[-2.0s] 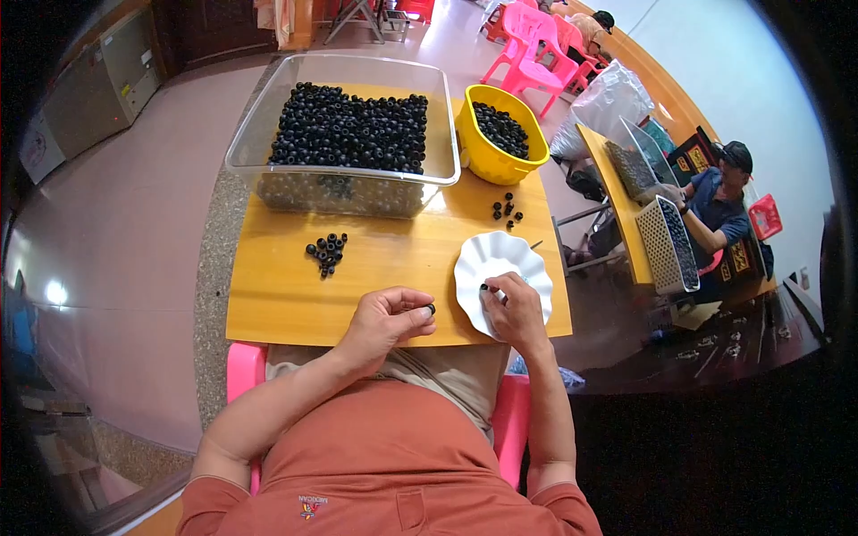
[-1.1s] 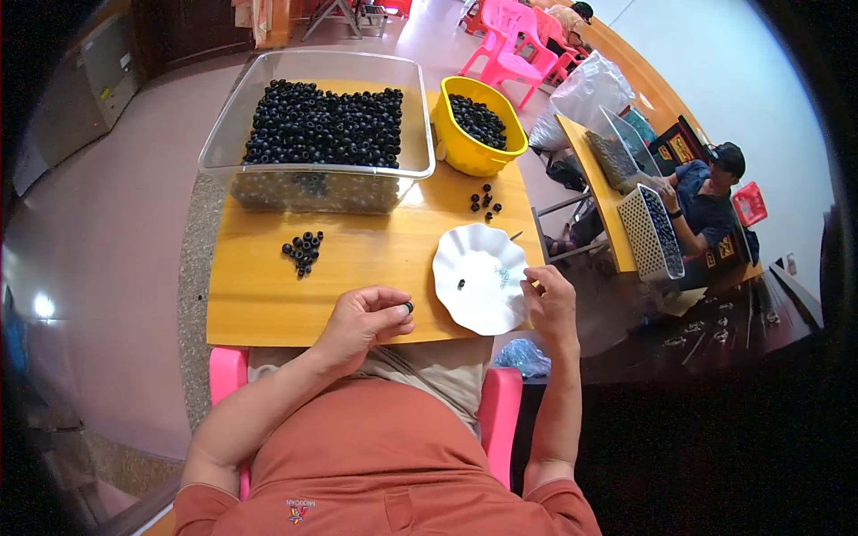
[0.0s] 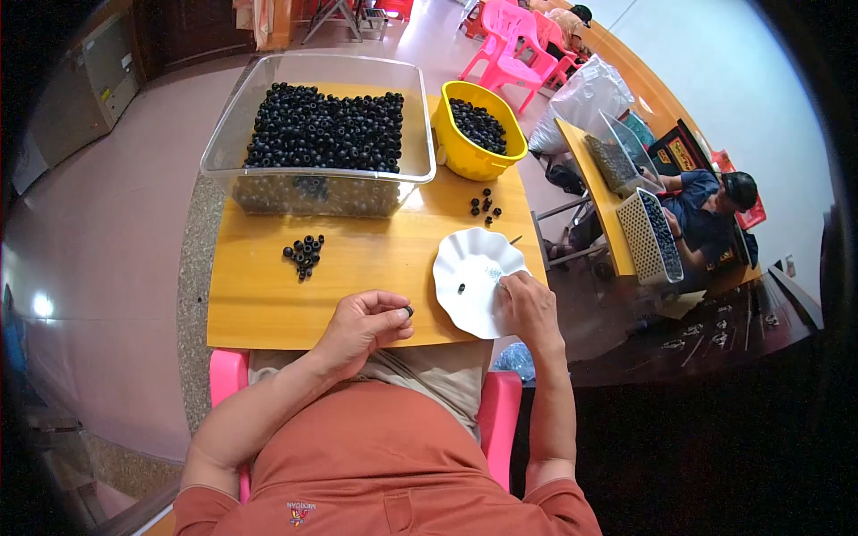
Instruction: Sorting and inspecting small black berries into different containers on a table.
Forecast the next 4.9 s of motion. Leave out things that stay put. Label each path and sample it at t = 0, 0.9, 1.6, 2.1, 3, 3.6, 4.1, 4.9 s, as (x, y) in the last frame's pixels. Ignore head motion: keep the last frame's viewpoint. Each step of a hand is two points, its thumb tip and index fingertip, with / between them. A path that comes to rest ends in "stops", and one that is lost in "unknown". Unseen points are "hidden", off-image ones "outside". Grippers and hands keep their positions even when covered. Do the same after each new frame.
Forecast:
round black bead: (408, 310) (407, 310) (408, 309) (408, 309) (411, 313) (423, 324) stops
left hand: (402, 312)/(405, 305) (402, 311)/(404, 304) (402, 309)/(404, 304) (402, 310)/(404, 305) (404, 313)/(407, 309) (417, 323)/(422, 317) (417, 327)/(422, 322) (411, 320)/(415, 315)
right hand: (507, 290)/(507, 284) (503, 293)/(503, 284) (503, 295)/(504, 287) (501, 298)/(499, 288) (483, 301)/(483, 295) (432, 328)/(437, 324) (433, 330)/(436, 326) (426, 334)/(427, 316)

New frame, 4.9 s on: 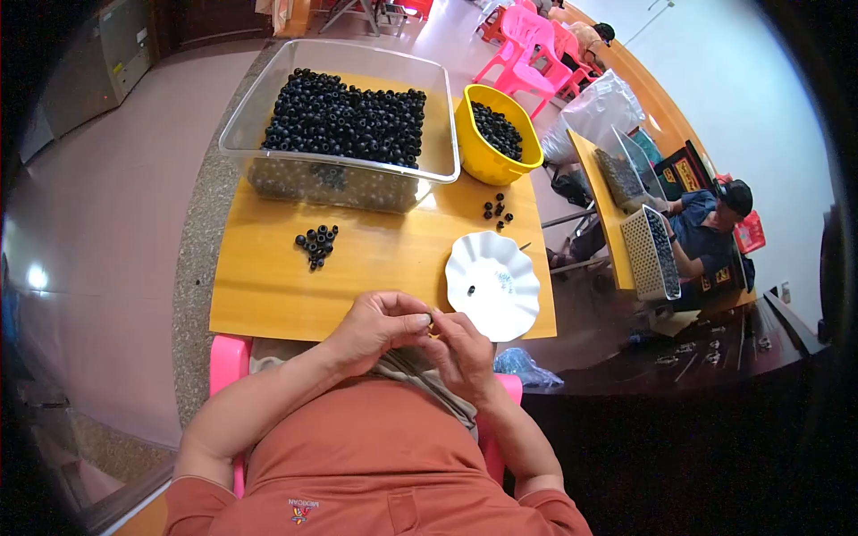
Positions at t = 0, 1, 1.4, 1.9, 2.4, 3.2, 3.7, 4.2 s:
small black cylindrical insert: (472, 289) (480, 288) (483, 288) (483, 290) (485, 290) (489, 291) stops
right hand: (436, 333)/(438, 314) (477, 296)/(481, 286) (481, 295)/(483, 286) (482, 295)/(485, 287) (487, 295)/(487, 287) (491, 294)/(489, 287) (500, 291)/(495, 283) (504, 289)/(496, 280)

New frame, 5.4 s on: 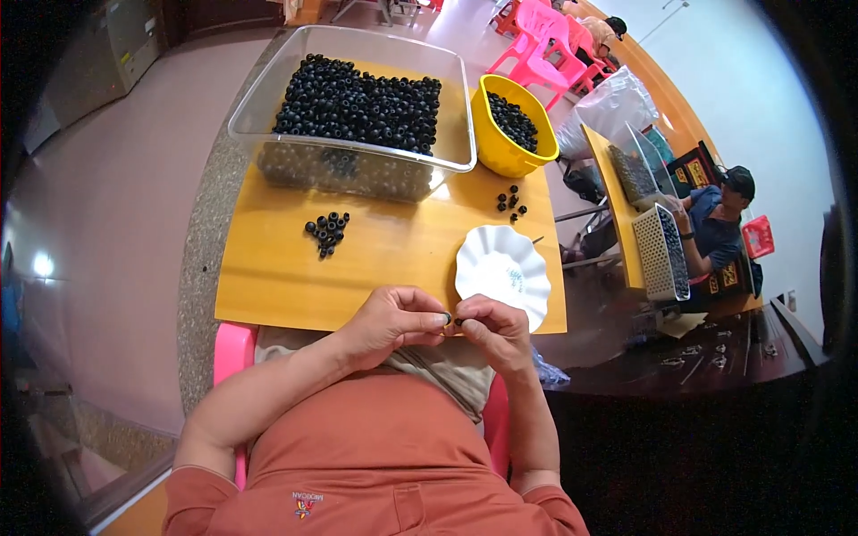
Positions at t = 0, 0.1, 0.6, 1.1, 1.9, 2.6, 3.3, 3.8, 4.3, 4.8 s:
right hand: (465, 323)/(460, 319) (464, 323)/(459, 319) (461, 324)/(455, 318) (457, 323)/(453, 318) (455, 316)/(450, 315) (454, 310)/(450, 305) (440, 317)/(449, 291) (439, 313)/(446, 298) (440, 313)/(450, 297) (441, 317)/(451, 304)

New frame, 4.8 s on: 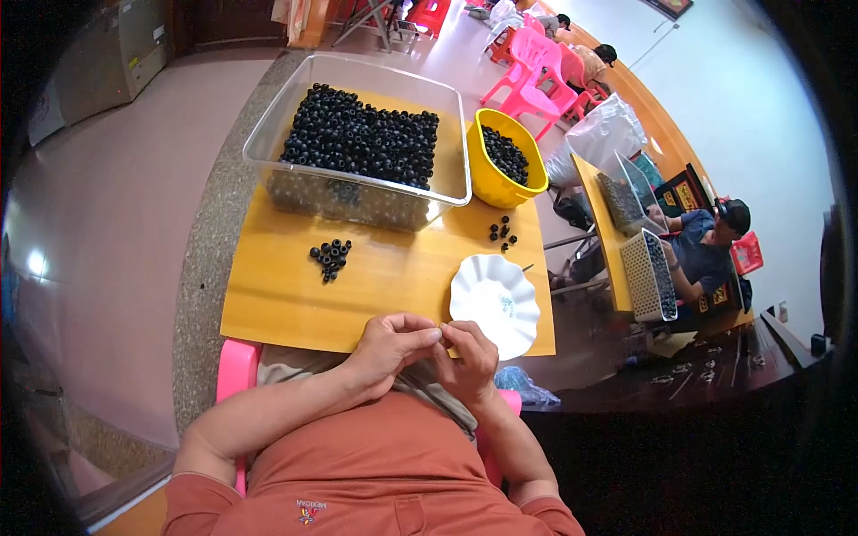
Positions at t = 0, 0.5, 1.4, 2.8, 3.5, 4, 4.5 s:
right hand: (436, 339)/(446, 327) (438, 337)/(449, 320) (533, 161)/(537, 157) (377, 192)/(368, 179) (356, 205)/(336, 193) (359, 212)/(342, 204) (359, 209)/(346, 209)

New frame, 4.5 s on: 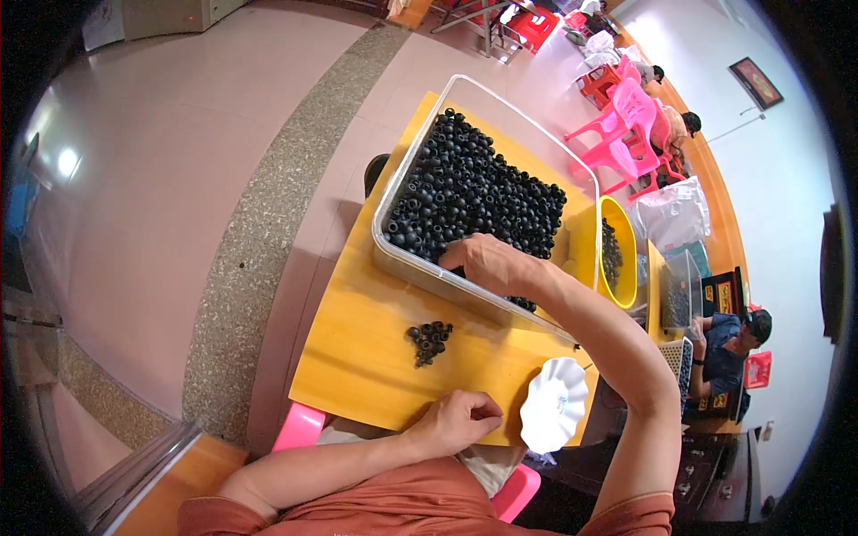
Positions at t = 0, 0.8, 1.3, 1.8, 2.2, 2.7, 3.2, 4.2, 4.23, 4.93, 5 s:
handful of black beads: hidden hidden hidden hidden hidden hidden (487, 261) (567, 198) (567, 196) (525, 200) (527, 201)
left hand: (497, 419)/(495, 414) (495, 419)/(493, 414) (495, 417)/(493, 413) (494, 415)/(493, 410) (494, 415)/(494, 410) (494, 411)/(493, 406) (497, 398)/(497, 399) (533, 193)/(525, 183) (523, 175)/(522, 175) (493, 155)/(524, 160) (494, 157)/(522, 162)
right hand: (463, 280)/(446, 272) (445, 271)/(421, 253) (440, 265)/(432, 255) (439, 268)/(435, 257) (450, 274)/(445, 266) (457, 271)/(443, 262) (471, 251)/(463, 251) (575, 182)/(574, 179) (578, 179)/(577, 175) (529, 206)/(521, 180) (528, 209)/(520, 182)

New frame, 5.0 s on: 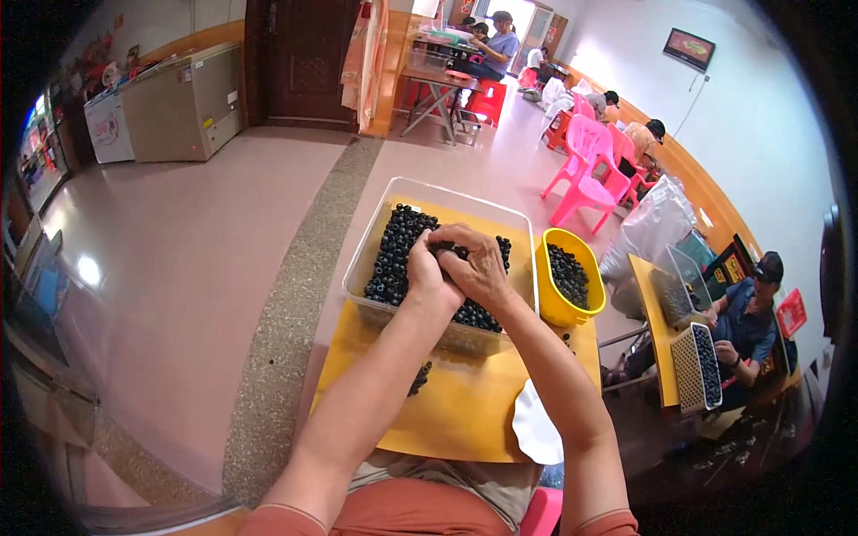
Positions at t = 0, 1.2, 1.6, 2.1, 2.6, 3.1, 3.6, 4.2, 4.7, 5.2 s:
handful of black beads: (452, 251) (469, 271) (469, 308) hidden hidden hidden hidden hidden hidden (469, 409)
left hand: (426, 229)/(446, 225) (452, 236)/(465, 244) (453, 257)/(462, 279) (492, 392)/(471, 401) (484, 404)/(473, 401) (477, 408)/(468, 404) (474, 415)/(471, 405) (472, 427)/(474, 399) (473, 443)/(475, 402) (467, 437)/(463, 396)
right hand: (444, 254)/(434, 238) (511, 239)/(505, 235) (553, 346)/(542, 338) (562, 418)/(550, 411) (553, 431)/(546, 427) (522, 433)/(523, 432) (503, 438)/(507, 436) stops

